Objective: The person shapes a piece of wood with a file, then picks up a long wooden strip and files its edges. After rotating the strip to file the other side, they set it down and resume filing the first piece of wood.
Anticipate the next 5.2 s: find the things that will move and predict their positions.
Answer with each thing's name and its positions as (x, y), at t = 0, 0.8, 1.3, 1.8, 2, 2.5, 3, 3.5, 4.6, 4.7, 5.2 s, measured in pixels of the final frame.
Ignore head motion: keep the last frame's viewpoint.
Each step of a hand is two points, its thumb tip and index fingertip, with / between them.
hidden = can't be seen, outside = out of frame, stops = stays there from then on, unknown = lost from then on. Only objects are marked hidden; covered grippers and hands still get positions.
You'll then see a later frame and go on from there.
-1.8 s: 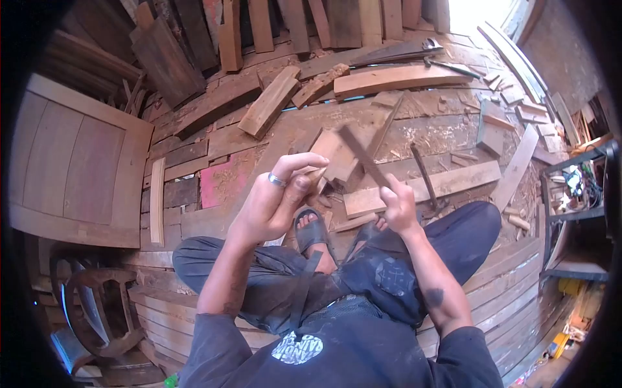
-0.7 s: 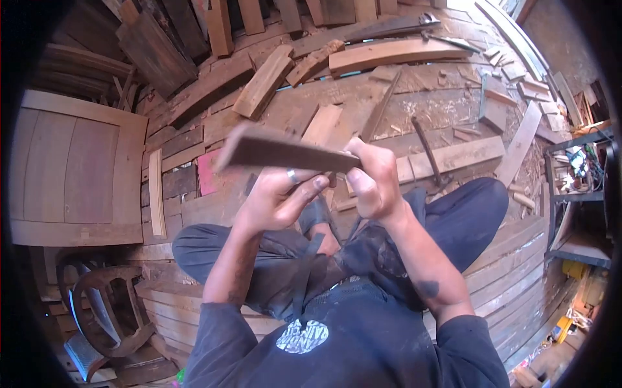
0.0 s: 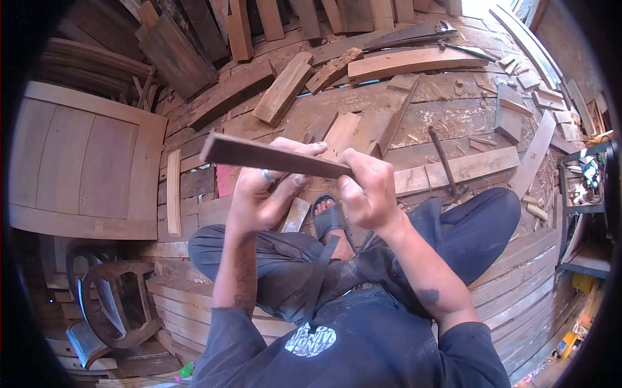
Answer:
flat metal file: (287, 160) (360, 166) (395, 147) (325, 162) (331, 171) (323, 199) (368, 153) (304, 179) (330, 178) (365, 141) (414, 130)
small pointed wooden peg: (321, 165) (327, 169) (308, 167) hidden hidden hidden (304, 177) hidden hidden (307, 178) (299, 167)
left hand: (308, 174)/(314, 146) (322, 175)/(339, 156) (308, 171)/(326, 149) (313, 178)/(324, 153) (315, 176)/(329, 152) (334, 198)/(346, 165) (314, 186)/(320, 151) (317, 194)/(327, 161) (324, 200)/(337, 167) (304, 188)/(317, 148) (291, 181)/(308, 150)
right hand: (342, 178)/(347, 173) (377, 182)/(373, 175) (399, 181)/(391, 190) (357, 188)/(355, 181) (358, 185)/(358, 178) (354, 191)/(352, 179) (384, 175)/(379, 169) (357, 192)/(361, 183) (367, 185)/(368, 178) (386, 171)/(384, 174) (407, 162)/(397, 171)

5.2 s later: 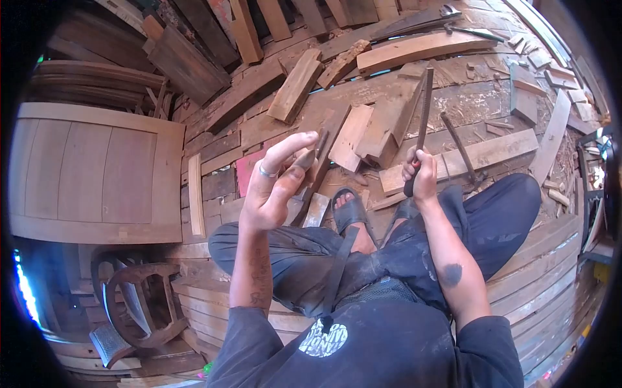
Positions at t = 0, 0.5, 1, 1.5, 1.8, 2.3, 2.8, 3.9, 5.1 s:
flat metal file: (425, 116) (303, 186) (288, 169) (341, 165) (359, 169) (404, 136) (378, 143) (372, 152) (384, 140)
small pointed wooden peg: (303, 161) (312, 158) hidden hidden hidden (286, 157) (313, 154) (301, 161) (302, 147)
left hand: (296, 175)/(310, 143) (315, 170)/(321, 146) (340, 184)/(349, 163) (328, 176)/(336, 152) (317, 175)/(325, 147) (303, 164)/(306, 138) (322, 163)/(328, 136) (298, 174)/(314, 137) (302, 153)/(316, 123)
right hand: (420, 149)/(411, 160) (370, 188)/(376, 182) (359, 187)/(362, 172) (382, 180)/(385, 169) (393, 184)/(394, 173) (415, 171)/(405, 177) (396, 177)/(386, 174) (394, 174)/(389, 162) (397, 167)/(391, 173)

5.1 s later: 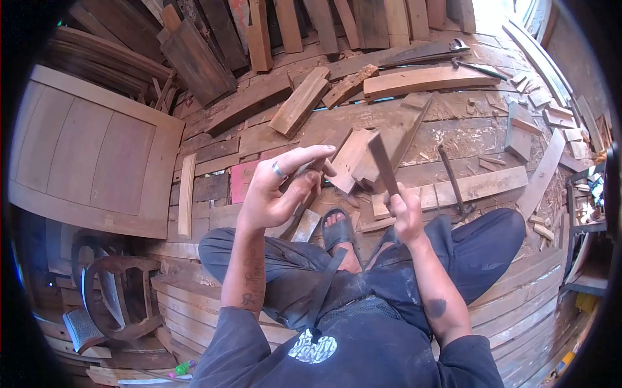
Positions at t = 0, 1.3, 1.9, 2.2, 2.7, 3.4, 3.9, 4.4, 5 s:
flat metal file: (385, 168) (347, 207) (333, 237) (336, 225) (347, 212) (358, 195) (334, 215) (349, 200) (426, 146)
small pointed wooden peg: (314, 168) hidden hidden hidden hidden hidden hidden hidden (326, 186)
left hand: (313, 174)/(330, 147) (345, 211)/(370, 189) (354, 211)/(368, 202) (346, 218)/(360, 204) (333, 215)/(357, 194) (334, 209)/(355, 187) (334, 216)/(360, 192) (336, 213)/(360, 189) (338, 195)/(347, 163)
right hand: (394, 194)/(387, 199) (367, 205)/(373, 195) (356, 215)/(365, 195) (357, 212)/(366, 197) (357, 201)/(367, 194) (368, 201)/(371, 194) (362, 204)/(368, 191) (369, 204)/(373, 195) (421, 168)/(403, 182)

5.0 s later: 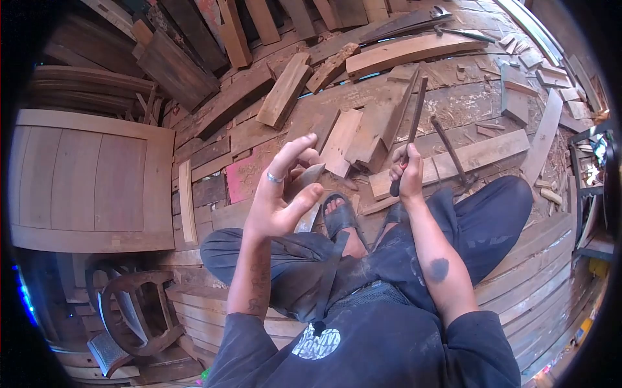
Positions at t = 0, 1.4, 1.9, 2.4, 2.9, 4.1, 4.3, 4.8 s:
flat metal file: (416, 118) (361, 144) (404, 117) (307, 169) (335, 160) (255, 182) (259, 185) (369, 118)
small pointed wooden peg: (305, 178) (273, 160) (270, 158) (268, 168) (267, 177) hidden hidden (235, 174)
left hand: (320, 185)/(324, 150) (272, 171)/(280, 140) (277, 165)/(279, 137) (286, 181)/(292, 151) (266, 188)/(273, 161) (271, 182)/(282, 156) (268, 186)/(282, 159) (248, 184)/(241, 154)
right hand: (413, 142)/(396, 159) (380, 160)/(380, 166) (403, 145)/(389, 161) (339, 178)/(337, 173) (351, 168)/(358, 164) (301, 181)/(315, 166) (303, 175)/(315, 159) (384, 141)/(384, 156)

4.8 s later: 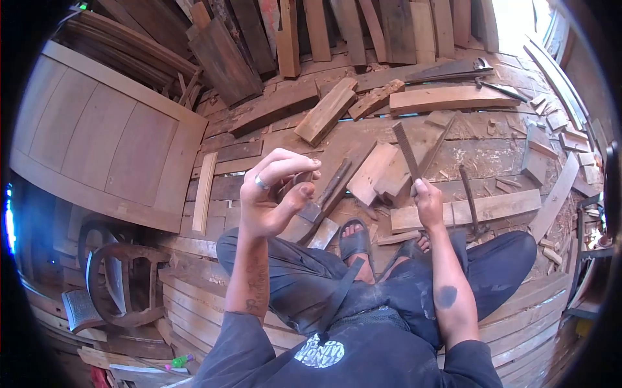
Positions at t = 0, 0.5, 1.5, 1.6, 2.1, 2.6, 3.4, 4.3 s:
flat metal file: (408, 155) (299, 198) (349, 173) (369, 170) (379, 166) (317, 223) (403, 164) (403, 163)
small pointed wooden peg: (302, 178) (311, 182) (290, 175) (284, 175) (289, 176) (292, 184) (277, 185) hidden
left hand: (311, 189)/(313, 161) (318, 200)/(321, 169) (281, 187)/(300, 156) (278, 187)/(296, 154) (278, 184)/(299, 156) (283, 193)/(299, 164) (297, 190)/(296, 160) (282, 165)/(284, 188)
right hand: (418, 180)/(414, 193) (348, 203)/(360, 196) (368, 185)/(373, 184) (384, 186)/(384, 187) (390, 187)/(386, 192) (345, 216)/(355, 202) (411, 185)/(410, 195) (412, 184)/(410, 196)

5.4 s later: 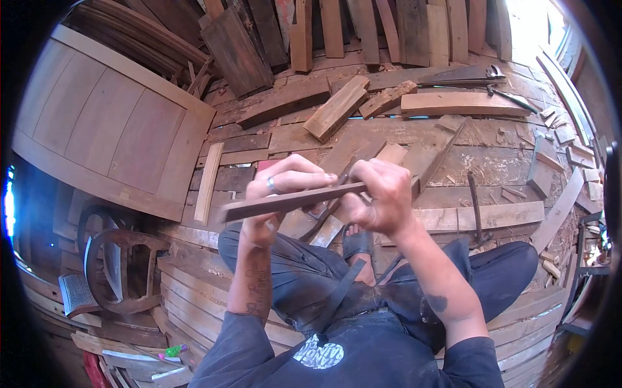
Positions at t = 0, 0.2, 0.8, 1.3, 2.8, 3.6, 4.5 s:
flat metal file: (297, 200) (365, 169) (396, 166) (398, 165) (251, 177) (424, 158) (260, 192)
small pointed wooden peg: hidden (285, 182) (272, 175) (262, 170) hidden hidden hidden
left hand: (268, 198)/(325, 173) (258, 185)/(302, 162) (264, 161)/(272, 184) (268, 168)/(269, 154) (263, 189)/(285, 162) (231, 170)/(246, 190) (270, 194)/(284, 160)
right hand: (344, 190)/(360, 182) (383, 185)/(387, 184) (406, 188)/(407, 195) (410, 188)/(408, 197) (296, 192)/(323, 186) (427, 185)/(417, 203) (309, 197)/(331, 182)

